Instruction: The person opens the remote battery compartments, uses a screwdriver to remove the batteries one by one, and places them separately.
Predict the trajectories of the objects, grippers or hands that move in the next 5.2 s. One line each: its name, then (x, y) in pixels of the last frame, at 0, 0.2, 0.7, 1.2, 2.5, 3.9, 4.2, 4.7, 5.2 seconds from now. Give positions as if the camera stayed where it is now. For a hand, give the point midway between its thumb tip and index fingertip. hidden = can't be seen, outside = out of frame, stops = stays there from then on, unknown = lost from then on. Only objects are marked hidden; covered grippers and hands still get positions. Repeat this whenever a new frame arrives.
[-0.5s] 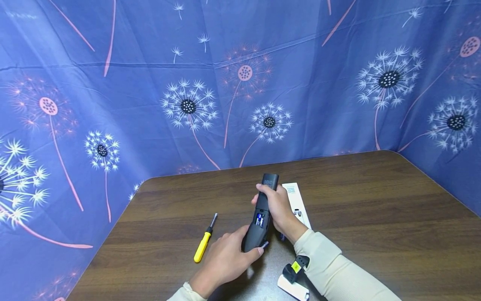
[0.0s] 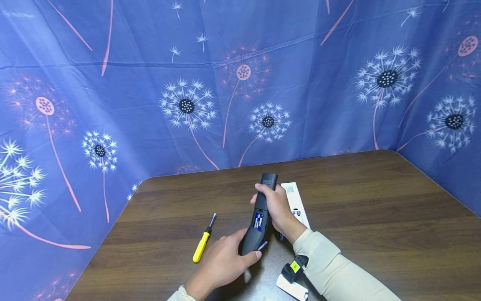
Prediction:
black battery cover: (251, 241) (250, 242) (248, 245) (244, 246) (253, 262) (257, 272) stops
left hand: (262, 243) (262, 245) (258, 247) (250, 250) (257, 269) (260, 269) (250, 258) (232, 243) (213, 237)

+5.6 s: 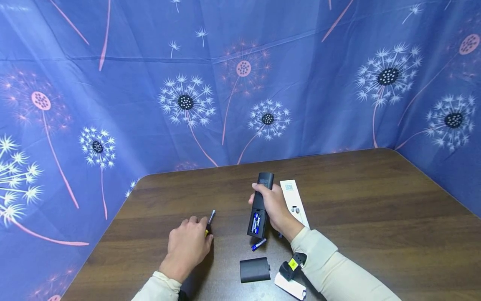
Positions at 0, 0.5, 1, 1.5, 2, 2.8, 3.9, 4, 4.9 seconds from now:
yellow-handled screwdriver: (207, 232) (208, 229) (208, 230) (210, 230) (211, 230) (210, 222) (212, 229) (213, 229) (220, 235)
left hand: (210, 234) (208, 237) (207, 240) (208, 238) (211, 237) (213, 229) (223, 234) (223, 235) (232, 243)

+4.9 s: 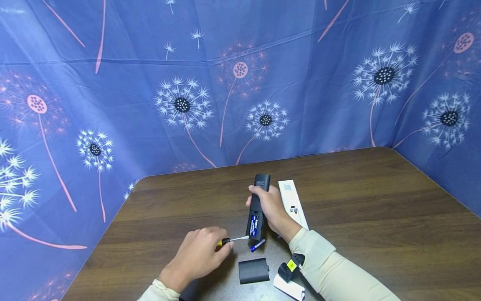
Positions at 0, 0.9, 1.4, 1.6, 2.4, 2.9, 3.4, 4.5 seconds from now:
black remote control: (258, 207) (257, 208) (257, 208) (257, 208) (257, 208) (257, 209) (255, 212) (255, 218)
yellow-handled screwdriver: (221, 242) (225, 244) (228, 244) (229, 244) (233, 242) (236, 246) (239, 247) (242, 249)
blue and white battery: (253, 226) (252, 226) (253, 226) (253, 226) (252, 226) (253, 228) (254, 231) (255, 236)
left hand: (233, 248) (241, 246) (242, 247) (242, 249) (238, 252) (238, 254) (242, 256) (248, 258)
right hand: (254, 189) (254, 189) (254, 189) (253, 189) (253, 191) (252, 192) (249, 197) (247, 205)

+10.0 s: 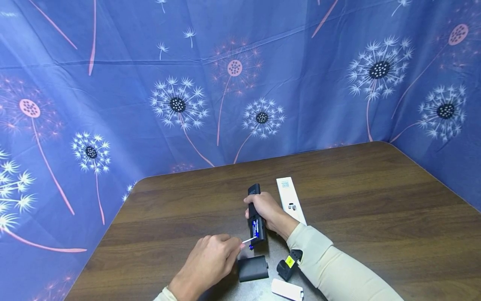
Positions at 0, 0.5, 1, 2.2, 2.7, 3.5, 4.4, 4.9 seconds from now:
yellow-handled screwdriver: (241, 243) (241, 242) (240, 242) (234, 241) (231, 239) (229, 238) (230, 242) (230, 244)
blue and white battery: (255, 229) (255, 229) (255, 227) (253, 227) (252, 227) (249, 224) (222, 179) (222, 179)
left hand: (243, 254) (245, 252) (244, 250) (240, 248) (233, 248) (231, 247) (235, 250) (236, 250)

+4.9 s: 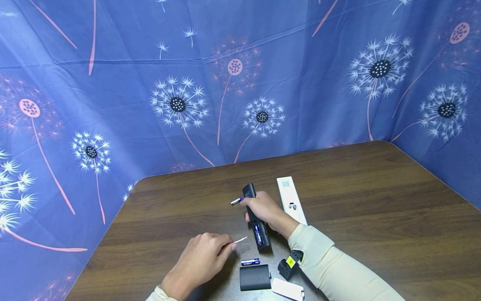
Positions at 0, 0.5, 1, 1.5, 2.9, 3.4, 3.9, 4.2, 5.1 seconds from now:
yellow-handled screwdriver: (232, 244) (232, 242) (232, 238) (232, 231) (235, 228) stops
left hand: (237, 251) (241, 247) (241, 243) (240, 236) (242, 233) (242, 234) stops

